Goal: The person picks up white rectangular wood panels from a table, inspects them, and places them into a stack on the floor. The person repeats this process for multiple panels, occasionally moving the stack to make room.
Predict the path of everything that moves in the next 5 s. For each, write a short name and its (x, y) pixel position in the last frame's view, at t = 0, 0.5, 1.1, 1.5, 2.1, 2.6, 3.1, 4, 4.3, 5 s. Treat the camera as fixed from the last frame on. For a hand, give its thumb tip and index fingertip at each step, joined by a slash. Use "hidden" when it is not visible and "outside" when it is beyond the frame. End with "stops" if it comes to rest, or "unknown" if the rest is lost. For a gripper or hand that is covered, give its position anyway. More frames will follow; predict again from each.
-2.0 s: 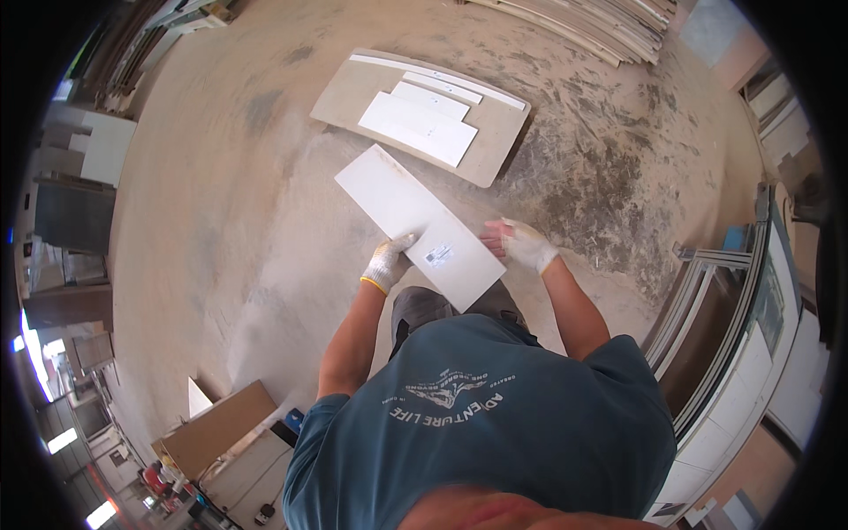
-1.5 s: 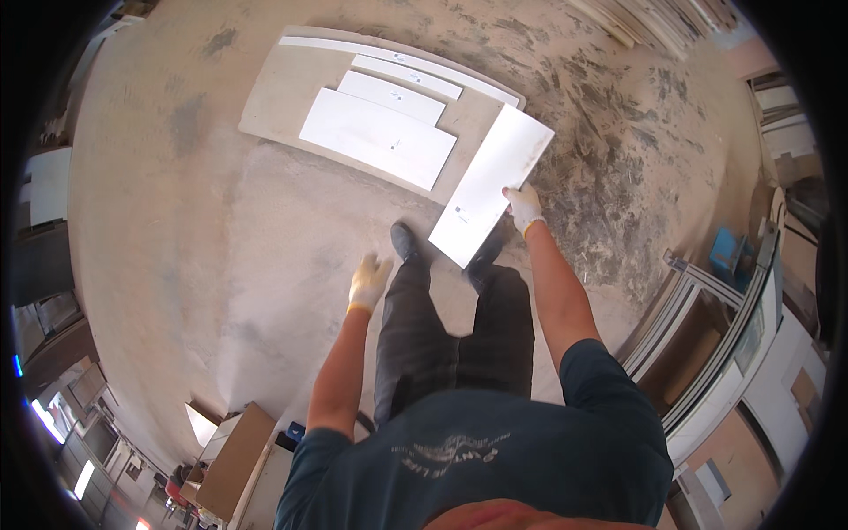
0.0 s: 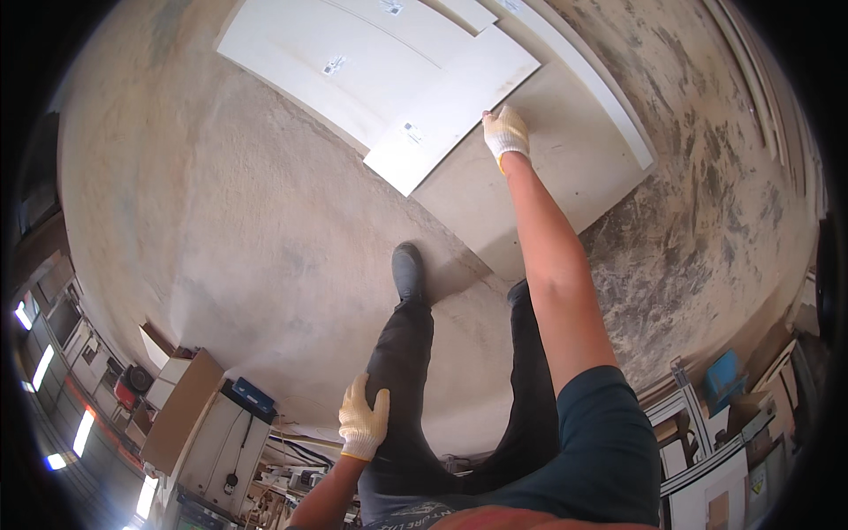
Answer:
medium white rectangular panel: hidden hidden (587, 523) (587, 523) (587, 523) (587, 523) (587, 523) outside (615, 526) (653, 469)
left hand: (384, 392)/(364, 376) (437, 394)/(427, 374) (700, 359)/(692, 352) (690, 424)/(690, 418) (620, 507)/(621, 504) (597, 510)/(602, 510) (600, 511)/(604, 511) (597, 513)/(602, 513) (617, 528)/(615, 527) (656, 493)/(653, 490)
right hand: (490, 113)/(498, 115) (597, 396)/(594, 388) (536, 455)/(533, 443) (592, 486)/(592, 476) (558, 523)/(559, 518) outside/(547, 528) (564, 524)/(560, 523) outside outside (609, 508)/(604, 509)

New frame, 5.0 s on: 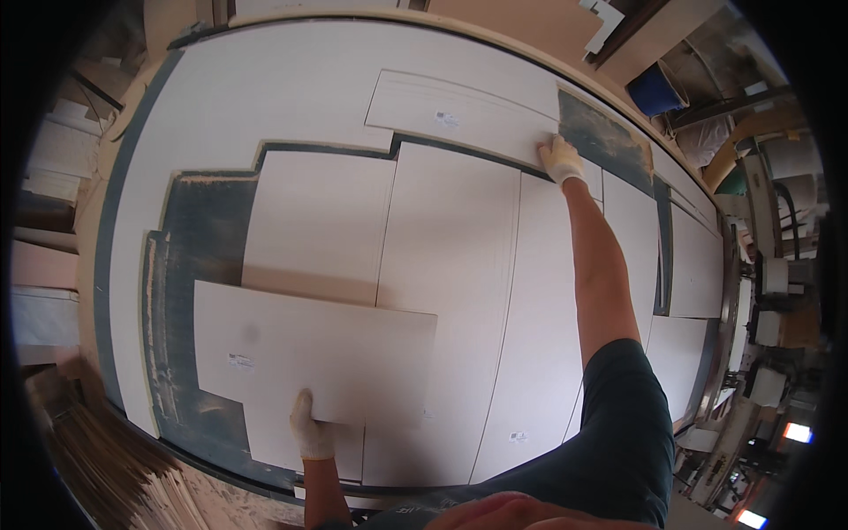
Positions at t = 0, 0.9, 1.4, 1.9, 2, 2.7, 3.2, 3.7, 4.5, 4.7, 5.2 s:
medium white rectangular panel: (315, 368) (289, 406) outside outside outside outside stops
narrow white panel: (466, 119) (680, 321) outside outside outside outside outside outside outside stops
left hand: (303, 392)/(313, 382) (294, 459)/(289, 440) outside outside outside outside outside outside outside outside outside
right hand: (539, 144)/(555, 139) (733, 375)/(724, 317) outside outside outside outside outside outside outside/(473, 524) outside (540, 515)/(538, 510)

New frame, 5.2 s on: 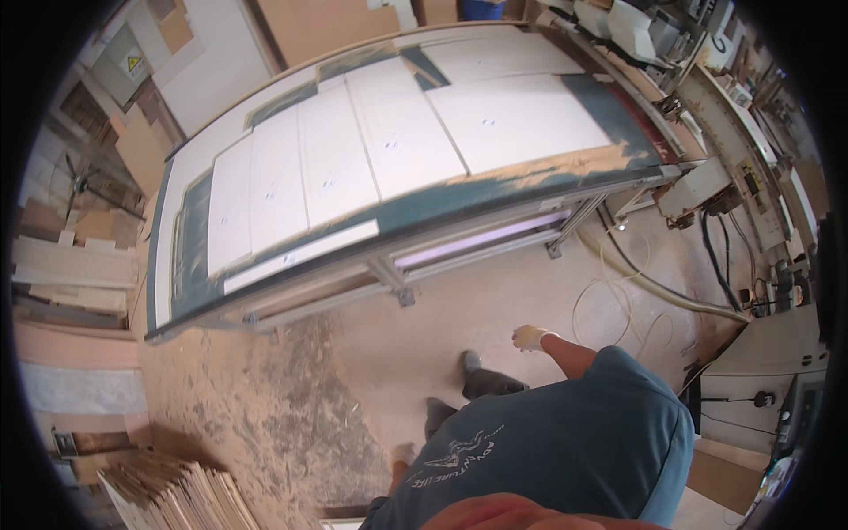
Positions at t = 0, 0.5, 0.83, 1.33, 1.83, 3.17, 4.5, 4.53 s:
large wide white panel: (517, 119) (517, 119) (523, 119) (525, 125) (553, 135) (341, 478) outside outside
left hand: (418, 443)/(416, 439) (445, 190)/(436, 190) (484, 175)/(463, 166) (470, 171)/(457, 178) (492, 177)/(483, 193) outside outside outside
right hand: (513, 345)/(514, 345) (546, 223)/(541, 219) (589, 164)/(590, 157) (594, 138)/(597, 136) (639, 152)/(640, 155) (306, 384)/(318, 376) outside outside

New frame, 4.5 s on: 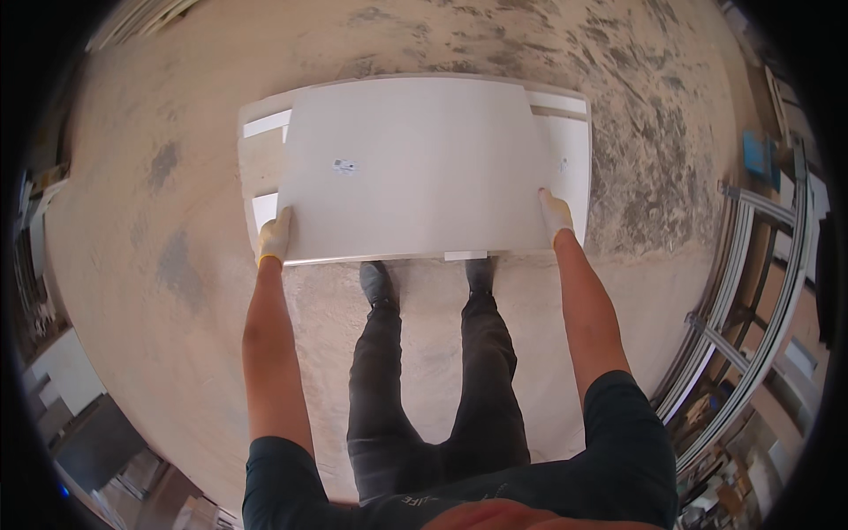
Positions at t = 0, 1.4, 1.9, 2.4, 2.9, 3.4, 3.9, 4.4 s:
large wide white panel: (416, 166) (392, 135) stops
long white panel: (746, 387) (746, 387) (746, 387) (746, 387) (746, 387) (742, 393) (751, 401) (776, 393)
left hand: (288, 208)/(286, 225) (626, 317)/(622, 309) (735, 355)/(730, 355) (751, 376)/(752, 372) (751, 378)/(753, 376) (744, 389)/(739, 385) (759, 415)/(759, 407) (770, 426)/(772, 418)
right hand: (540, 190)/(541, 203) (618, 439)/(613, 438) (651, 433)/(648, 431) (725, 412)/(723, 413) (722, 418)/(716, 420) (725, 422)/(718, 421) (736, 408)/(738, 399) (761, 388)/(760, 375)

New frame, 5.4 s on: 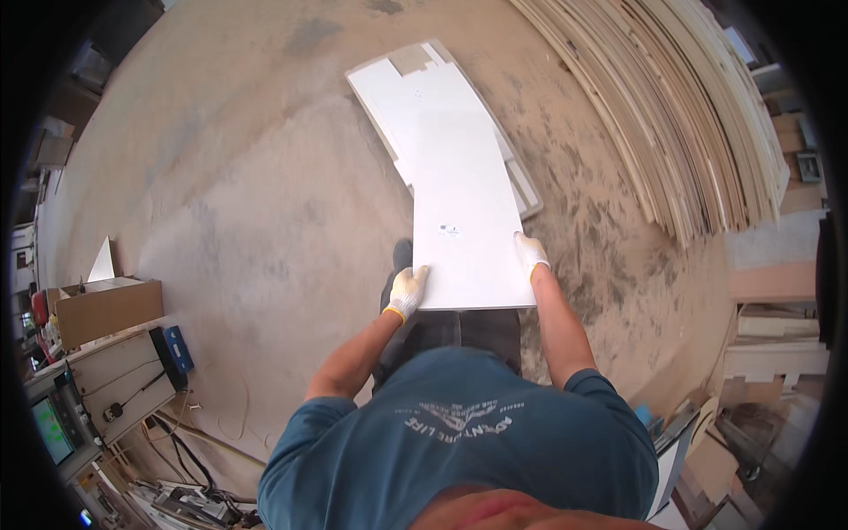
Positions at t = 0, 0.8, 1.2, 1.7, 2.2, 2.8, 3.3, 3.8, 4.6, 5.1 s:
long white panel: (464, 205) (437, 150) (431, 142) (431, 142) hidden hidden hidden hidden hidden hidden
left hand: (426, 269)/(421, 274) (435, 204)/(431, 214) (455, 239)/(453, 246) (499, 330)/(493, 343) (530, 417)/(525, 412) (529, 519)/(526, 514) outside stops
right hand: (514, 233)/(515, 246) (479, 155)/(489, 160) (497, 227)/(495, 232) (498, 355)/(493, 350) (451, 505)/(450, 499) outside outside outside outside outside

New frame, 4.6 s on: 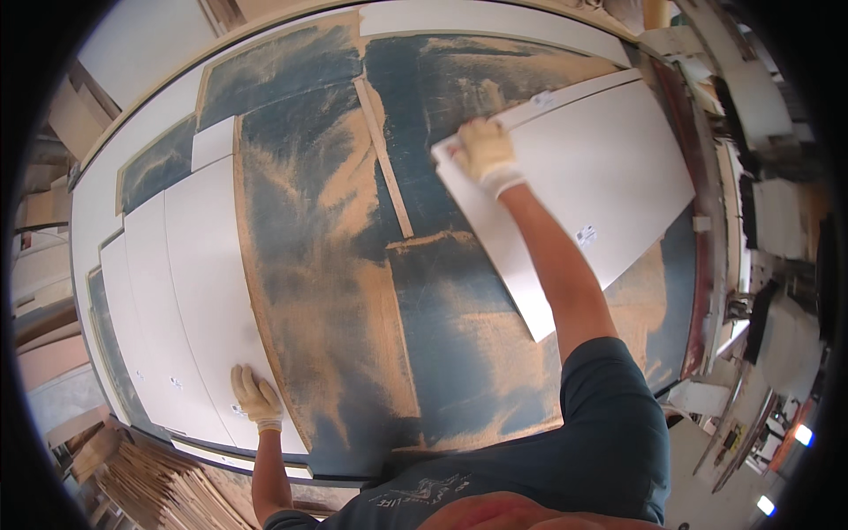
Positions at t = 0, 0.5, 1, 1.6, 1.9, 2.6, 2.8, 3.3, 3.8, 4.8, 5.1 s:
wide white panel: (583, 192) (594, 215) (583, 214) (580, 216) (567, 266) (537, 313) stops
long narrow white strip: (543, 102) (565, 118) (537, 132) (552, 122) (523, 165) (454, 264) (397, 357) (296, 494) (217, 334) (246, 330) (255, 347)
thin wooden stick: (384, 156) (384, 156) (384, 156) (384, 156) (384, 156) (384, 156) (384, 156) (384, 156) (384, 156) (258, 186) (224, 200)
left hand: (258, 382)/(245, 368) (260, 373)/(246, 360) (265, 366)/(255, 353) (475, 187)/(467, 161) (440, 239)/(418, 202) (333, 352)/(309, 336) (250, 464)/(222, 443) (184, 497)/(167, 483) (145, 366)/(140, 354) (285, 350)/(298, 351) (299, 381)/(315, 379)
right hand: (453, 146)/(465, 134) (432, 147)/(463, 127) (529, 247)/(544, 228) (566, 326)/(577, 322) (540, 369)/(552, 363) (489, 433)/(505, 411) (483, 422)/(502, 411) (433, 526)/outside (322, 410)/(340, 392) (330, 271)/(325, 277) (298, 286)/(299, 292)

